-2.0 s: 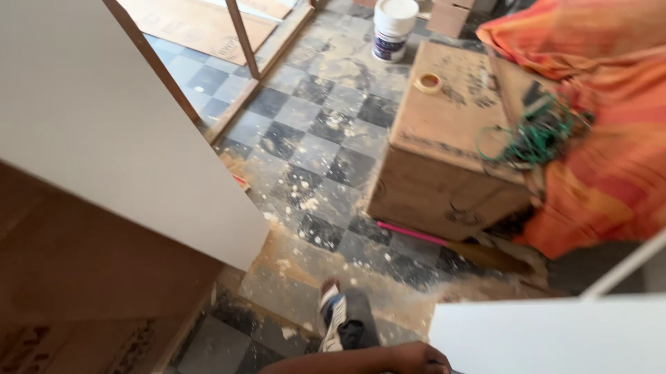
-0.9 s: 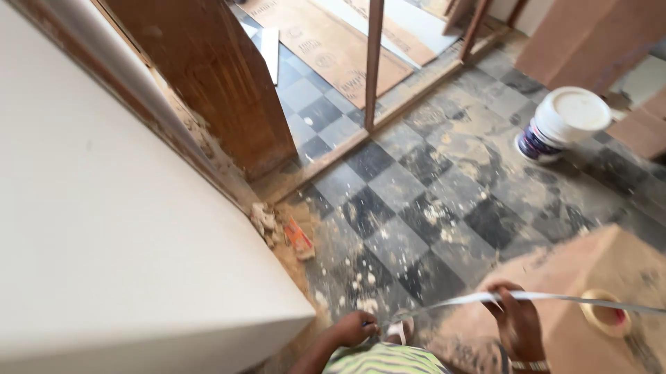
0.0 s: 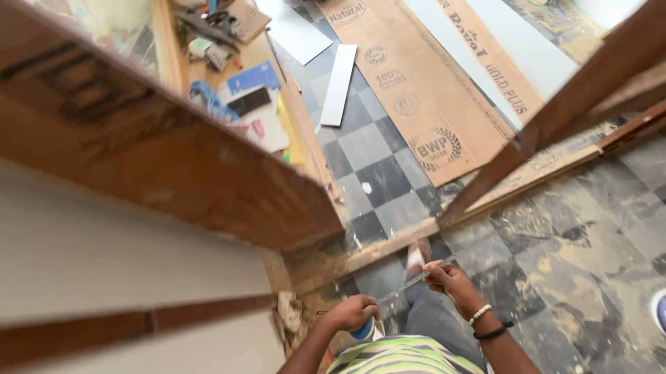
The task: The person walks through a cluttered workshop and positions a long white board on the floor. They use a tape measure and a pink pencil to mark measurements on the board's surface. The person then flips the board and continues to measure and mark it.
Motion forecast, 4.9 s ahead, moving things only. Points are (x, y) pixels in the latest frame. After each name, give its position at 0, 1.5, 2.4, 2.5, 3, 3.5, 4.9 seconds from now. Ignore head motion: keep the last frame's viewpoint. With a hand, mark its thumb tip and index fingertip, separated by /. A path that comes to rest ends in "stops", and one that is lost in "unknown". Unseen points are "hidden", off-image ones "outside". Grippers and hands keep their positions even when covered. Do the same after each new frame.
blue and white tape measure: (361, 328) (357, 94) (345, 44) (343, 39) (339, 10) outside outside
left hand: (374, 312)/(376, 319) (356, 83)/(358, 92) (343, 33)/(343, 45) (342, 29)/(342, 41) (334, 1)/(335, 11) outside outside

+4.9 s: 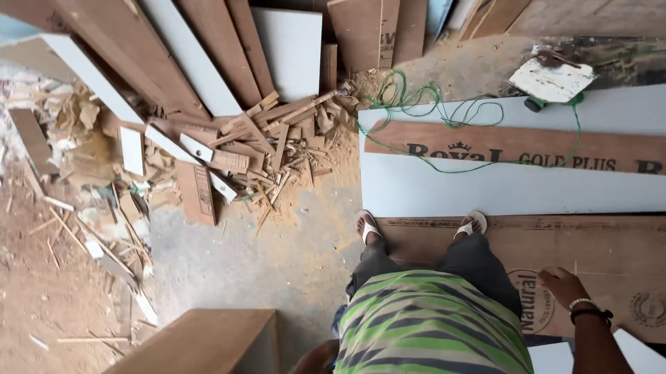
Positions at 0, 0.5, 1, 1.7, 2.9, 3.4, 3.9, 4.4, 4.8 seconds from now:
blue and white tape measure: (339, 324) (298, 254) (336, 199) (372, 230) (637, 272) outside outside outside outside
left hand: (334, 329)/(334, 353) (301, 230)/(297, 250) (333, 191)/(334, 196) (376, 234)/(370, 225) (633, 273)/(611, 266) outside outside outside outside
right hand: (539, 268)/(545, 270) (481, 258)/(483, 258) (321, 204)/(337, 194) (367, 235)/(379, 226) (660, 298)/(648, 283) outside outside outside outside

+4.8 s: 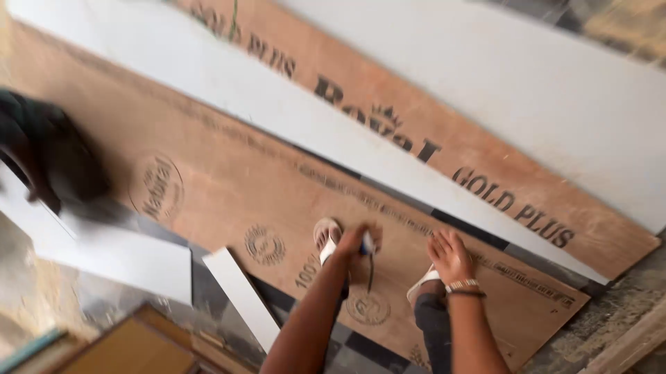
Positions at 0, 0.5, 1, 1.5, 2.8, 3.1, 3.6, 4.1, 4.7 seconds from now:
blue and white tape measure: (367, 243) (363, 193) (358, 183) (347, 231) (358, 230) stops
long white board: (312, 119) (312, 119) (312, 119) (312, 119) (360, 122) (359, 124) (354, 115) (359, 117) (329, 113)
left hand: (367, 224)/(372, 226) (363, 186)/(360, 175) (377, 159)/(367, 162) (368, 219)/(362, 211) (316, 130)/(311, 145) (316, 134)/(315, 140) (317, 134)/(316, 138) (316, 135)/(316, 139) (310, 132)/(309, 136)
right hand: (456, 237)/(441, 234) (443, 203)/(428, 201) (421, 174)/(414, 176) (361, 194)/(366, 202) (416, 179)/(404, 184) (424, 183)/(409, 185) (426, 183)/(417, 186) (426, 182)/(416, 184) (418, 189)/(411, 193)

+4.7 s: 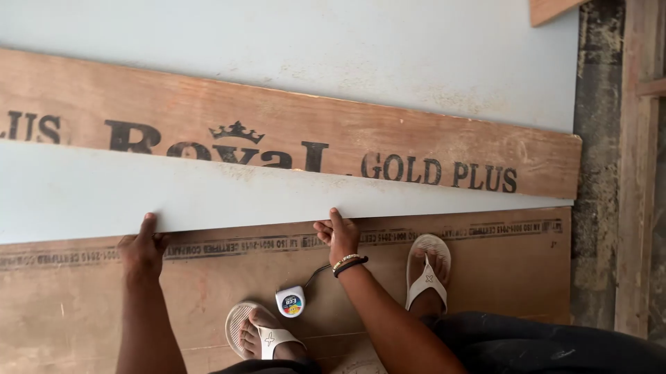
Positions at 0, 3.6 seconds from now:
left hand: (150, 215)/(155, 221) (105, 272)/(76, 290)

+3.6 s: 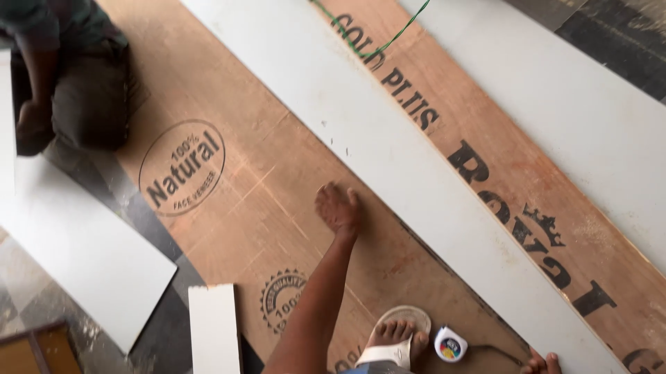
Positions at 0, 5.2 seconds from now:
left hand: (354, 192)/(331, 186) (405, 287)/(396, 275)

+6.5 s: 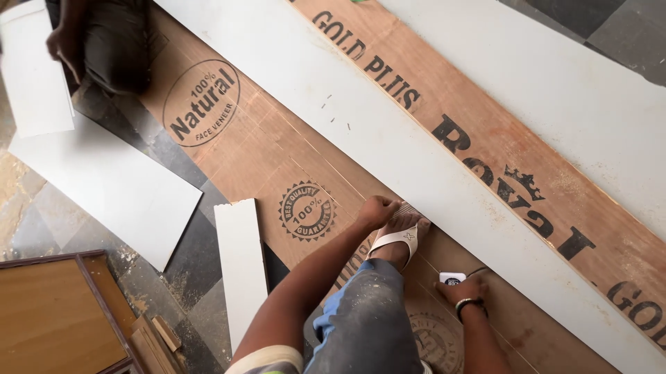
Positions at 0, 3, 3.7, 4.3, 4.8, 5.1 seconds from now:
long white board: (432, 171) (469, 168) (465, 161) (475, 167) (469, 165) (467, 165)
left hand: (401, 205)/(395, 208) (369, 168)/(350, 147) (391, 130)/(373, 136) (384, 145)/(386, 153) stops
right hand: (437, 286)/(469, 278) (560, 297)/(553, 290) (564, 276)/(549, 266) (576, 287)/(560, 274) unknown

